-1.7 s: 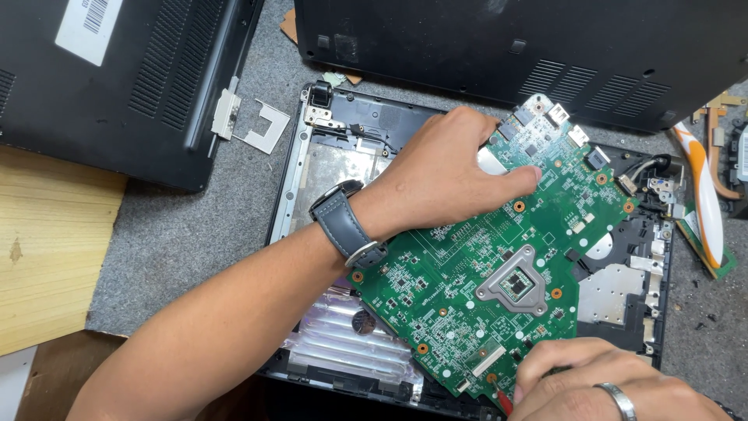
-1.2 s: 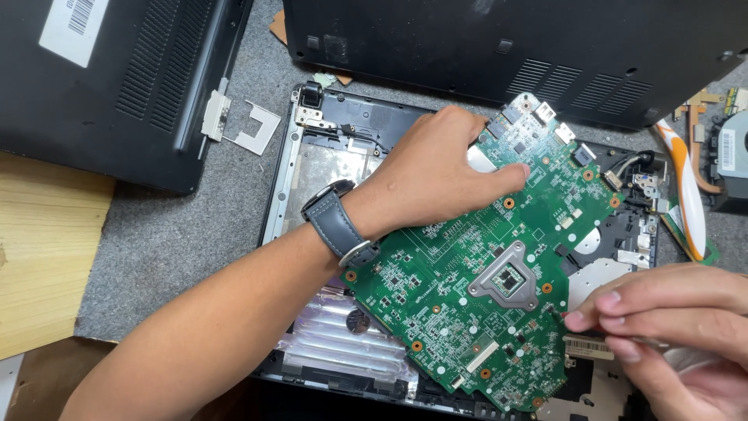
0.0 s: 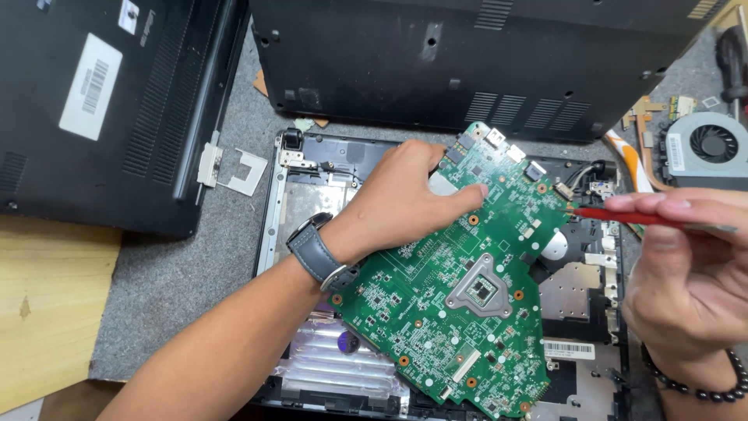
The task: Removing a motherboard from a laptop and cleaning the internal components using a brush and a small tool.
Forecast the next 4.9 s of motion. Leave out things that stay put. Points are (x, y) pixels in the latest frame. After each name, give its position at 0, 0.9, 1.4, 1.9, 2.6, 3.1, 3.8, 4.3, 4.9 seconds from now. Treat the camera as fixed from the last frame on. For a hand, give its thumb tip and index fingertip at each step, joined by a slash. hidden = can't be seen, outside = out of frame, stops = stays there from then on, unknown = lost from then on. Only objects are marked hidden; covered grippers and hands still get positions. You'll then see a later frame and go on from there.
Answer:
small red precision screwdriver: (649, 219) (589, 173) (613, 194) (581, 173) (605, 183) (604, 191) (588, 243) (593, 240) (578, 226)
left hand: (484, 189)/(416, 179) (482, 190)/(433, 195) (482, 190)/(429, 192) (482, 190)/(433, 195) (484, 190)/(435, 200) (485, 194)/(438, 203) (484, 195)/(434, 203) (484, 195)/(429, 197) (487, 194)/(433, 201)
right hand: (665, 217)/(668, 214) (605, 182)/(581, 156) (628, 201)/(599, 197) (597, 184)/(577, 162) (625, 195)/(607, 172) (616, 211)/(579, 218) (583, 254)/(570, 234) (616, 231)/(596, 226) (566, 230)/(571, 221)

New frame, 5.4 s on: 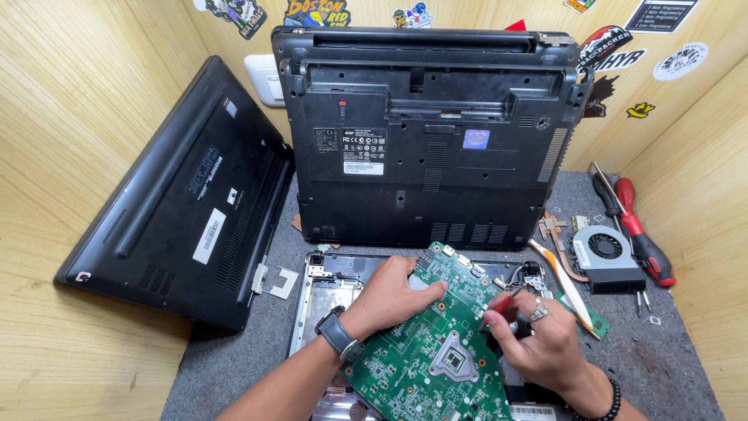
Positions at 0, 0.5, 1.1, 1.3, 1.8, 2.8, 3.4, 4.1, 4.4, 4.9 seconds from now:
small red precision screwdriver: (505, 304) (508, 290) (513, 253) stops
orange and white toothbrush: (566, 282) (566, 282) (559, 267) (559, 264) (499, 277) (519, 295) (515, 307) (503, 316) (503, 316) (525, 298)
left hand: (446, 285)/(410, 289) (446, 285)/(412, 290) (446, 285)/(409, 288) (446, 284)/(408, 288) (446, 285)/(411, 289) (448, 284)/(406, 286) (449, 285)/(412, 285) (448, 284)/(413, 270) (448, 283)/(406, 289) (449, 284)/(409, 291)
right hand: (491, 313)/(497, 310) (495, 301)/(505, 303) (554, 273)/(566, 253) (560, 271)/(568, 264) (522, 284)/(510, 275) (543, 296)/(548, 293) (540, 303)/(541, 301) (527, 309)/(531, 308) (527, 308)/(531, 308) (549, 298)/(554, 296)

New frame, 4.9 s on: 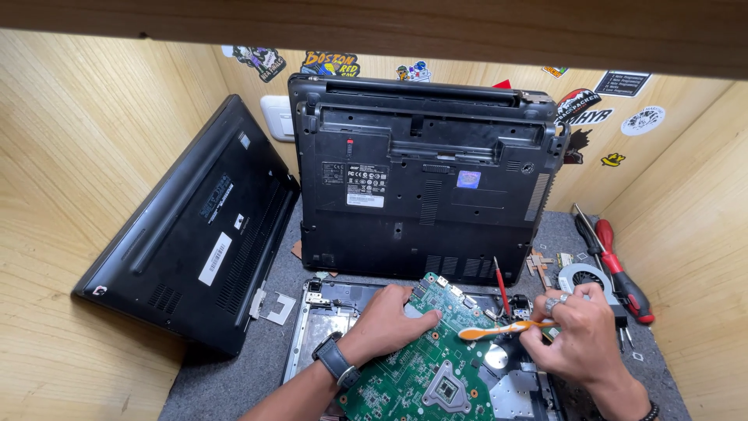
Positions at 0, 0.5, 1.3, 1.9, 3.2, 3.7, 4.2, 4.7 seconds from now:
orange and white toothbrush: (513, 327) (471, 396) (479, 361) (480, 355) (502, 324) (502, 322) (492, 332) (493, 332)
right hand: (536, 328)/(540, 327) (497, 385)/(498, 386) (503, 356)/(508, 355) (503, 350)/(505, 345) (488, 328)/(521, 325) (489, 326)/(521, 321) (481, 337)/(512, 328) (483, 336)/(512, 327)

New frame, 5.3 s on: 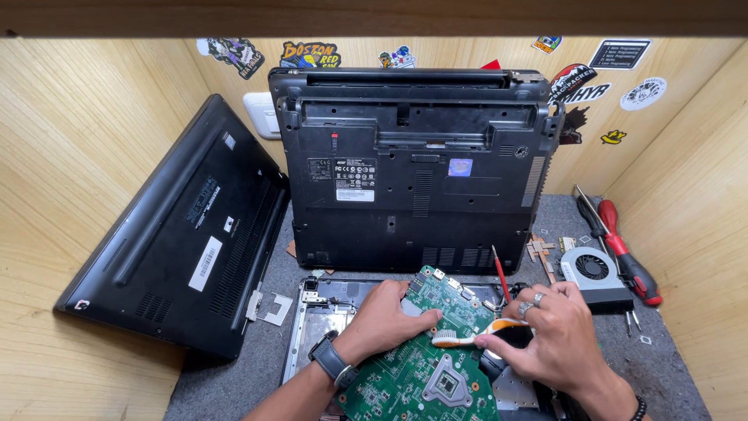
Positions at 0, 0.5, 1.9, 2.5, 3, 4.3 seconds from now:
orange and white toothbrush: (489, 332) (490, 328) (498, 320) (574, 351) (500, 329) (485, 335)
right hand: (476, 341)/(508, 323) (477, 340)/(518, 314) (488, 330)/(529, 314) (594, 315)/(562, 365) (489, 323)/(532, 330) (477, 336)/(507, 317)

